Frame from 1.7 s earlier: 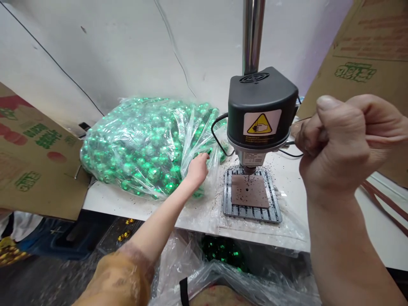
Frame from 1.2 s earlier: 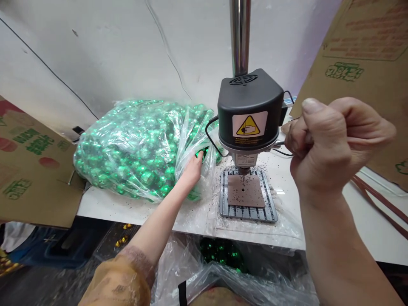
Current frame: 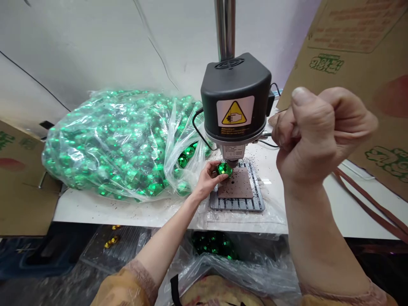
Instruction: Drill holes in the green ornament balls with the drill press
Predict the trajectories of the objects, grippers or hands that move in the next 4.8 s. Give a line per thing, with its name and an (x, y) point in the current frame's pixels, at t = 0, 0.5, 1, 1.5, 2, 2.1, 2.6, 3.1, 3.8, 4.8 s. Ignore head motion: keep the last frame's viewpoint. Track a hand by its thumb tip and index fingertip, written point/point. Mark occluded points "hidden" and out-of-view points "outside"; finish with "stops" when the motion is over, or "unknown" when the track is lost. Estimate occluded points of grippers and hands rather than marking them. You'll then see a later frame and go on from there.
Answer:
drill press feed lever: (285, 133) (285, 134) (287, 133) (286, 133) (283, 143) (281, 145) (277, 149) (276, 151) (283, 128) (284, 127)
green ornament ball: (224, 170) (229, 175) (231, 177) (233, 178) (233, 178) (233, 178) (233, 178) (233, 178) (234, 203) hidden
left hand: (228, 175)/(220, 164) (233, 182)/(226, 167) (237, 184)/(228, 169) (241, 184)/(231, 171) (241, 184)/(231, 172) (241, 184)/(230, 172) (241, 184)/(231, 172) (241, 184)/(230, 172) (244, 212)/(237, 196) unknown
right hand: (294, 93)/(296, 138) (295, 94)/(300, 139) (295, 93)/(301, 138) (293, 91)/(306, 136) (298, 113)/(303, 156) (296, 122)/(302, 161) (288, 142)/(305, 171) (282, 154)/(300, 179) (289, 77)/(305, 118) (293, 77)/(300, 122)

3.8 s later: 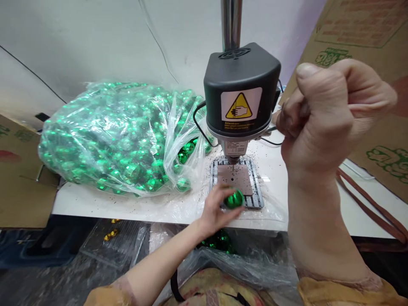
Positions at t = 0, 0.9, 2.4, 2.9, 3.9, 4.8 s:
drill press feed lever: (290, 124) (291, 123) (294, 125) (286, 143) (280, 148) (293, 121)
right hand: (301, 68)/(315, 113) (305, 68)/(309, 117) (308, 71)/(314, 121) (303, 122)/(308, 161) (285, 156)/(302, 179) (295, 62)/(312, 105)

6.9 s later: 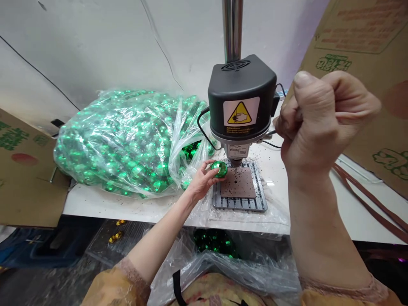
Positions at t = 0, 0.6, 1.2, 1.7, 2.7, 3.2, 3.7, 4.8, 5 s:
drill press feed lever: (290, 128) (290, 130) (290, 130) (291, 129) (291, 129) (284, 144) (281, 148) (290, 131) (288, 129)
green ornament ball: (219, 169) (212, 173) (219, 170) (230, 173) (237, 178) (237, 178) (237, 178) (235, 178) (236, 209)
left hand: (219, 166)/(215, 160) (207, 165)/(213, 162) (222, 171)/(215, 161) (233, 176)/(227, 164) (243, 185)/(234, 171) (244, 186)/(234, 171) (244, 185)/(234, 172) (243, 184)/(231, 172) (244, 219)/(234, 201)
right hand: (300, 74)/(306, 121) (300, 77)/(304, 124) (301, 79)/(305, 125) (300, 79)/(307, 122) (302, 79)/(312, 122) (299, 124)/(306, 163) (291, 143)/(306, 173) (293, 91)/(306, 133) (291, 81)/(307, 120)

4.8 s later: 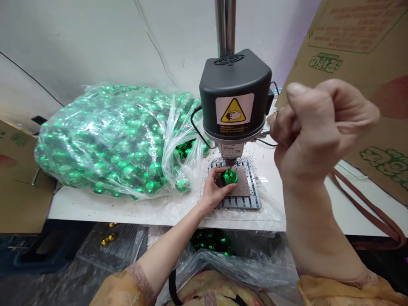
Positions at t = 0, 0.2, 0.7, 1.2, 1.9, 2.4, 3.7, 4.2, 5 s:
drill press feed lever: (285, 130) (283, 129) (282, 129) (284, 129) (286, 129) (286, 129) (286, 135) (278, 148) (274, 151)
green ornament ball: (229, 177) (231, 209) hidden hidden hidden hidden hidden hidden hidden
green ornament ball: hidden hidden hidden (186, 151) (214, 170) (220, 172) (230, 177) stops
left hand: (237, 183)/(226, 171) (239, 218)/(228, 200) (194, 168)/(200, 167) (191, 158)/(190, 149) (211, 160)/(214, 160) (225, 176)/(217, 165) (237, 184)/(230, 169) stops
right hand: (289, 88)/(301, 132) (287, 77)/(302, 119) (294, 78)/(297, 120) (294, 79)/(300, 123) (295, 80)/(304, 126) (298, 79)/(302, 128) (297, 94)/(306, 139) (290, 137)/(303, 170) (276, 159)/(296, 180)

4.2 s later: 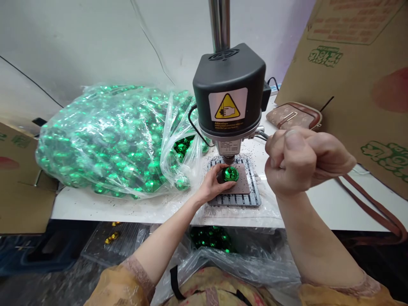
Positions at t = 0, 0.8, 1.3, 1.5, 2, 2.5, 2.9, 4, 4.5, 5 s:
drill press feed lever: (274, 144) (270, 147) (277, 135) (279, 124) (276, 125) (277, 125) (278, 126) (273, 121) (281, 122) (293, 123)
green ornament ball: (231, 174) (231, 174) (231, 174) (226, 184) hidden hidden hidden hidden hidden hidden
green ornament ball: hidden hidden hidden hidden hidden (189, 146) (205, 163) (251, 270) outside hidden
left hand: (236, 182)/(230, 167) (236, 182)/(230, 168) (238, 181)/(229, 166) (236, 191)/(226, 178) (192, 161)/(199, 155) (191, 153)/(195, 145) (199, 154)/(204, 152) (272, 248)/(272, 256) unknown
right hand: (286, 133)/(299, 165) (272, 155)/(293, 176) (286, 105)/(297, 146) (284, 71)/(302, 112) (289, 72)/(296, 117) (290, 75)/(289, 118) (292, 75)/(292, 124) (234, 93)/(245, 109) unknown

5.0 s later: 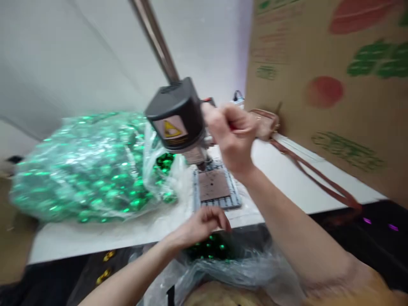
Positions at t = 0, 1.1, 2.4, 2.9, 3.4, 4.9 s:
drill press feed lever: (220, 134) (213, 140) (222, 126) (222, 125) (216, 133) (211, 145)
green ornament ball: hidden (184, 173) hidden (187, 179) (191, 183) (210, 182)
left hand: (216, 226)/(223, 229) (179, 167)/(181, 164) unknown
right hand: (208, 107)/(220, 137) (208, 110)/(221, 140) (195, 112)/(212, 129) (202, 107)/(216, 131) (206, 109)/(220, 138) (210, 125)/(230, 152)

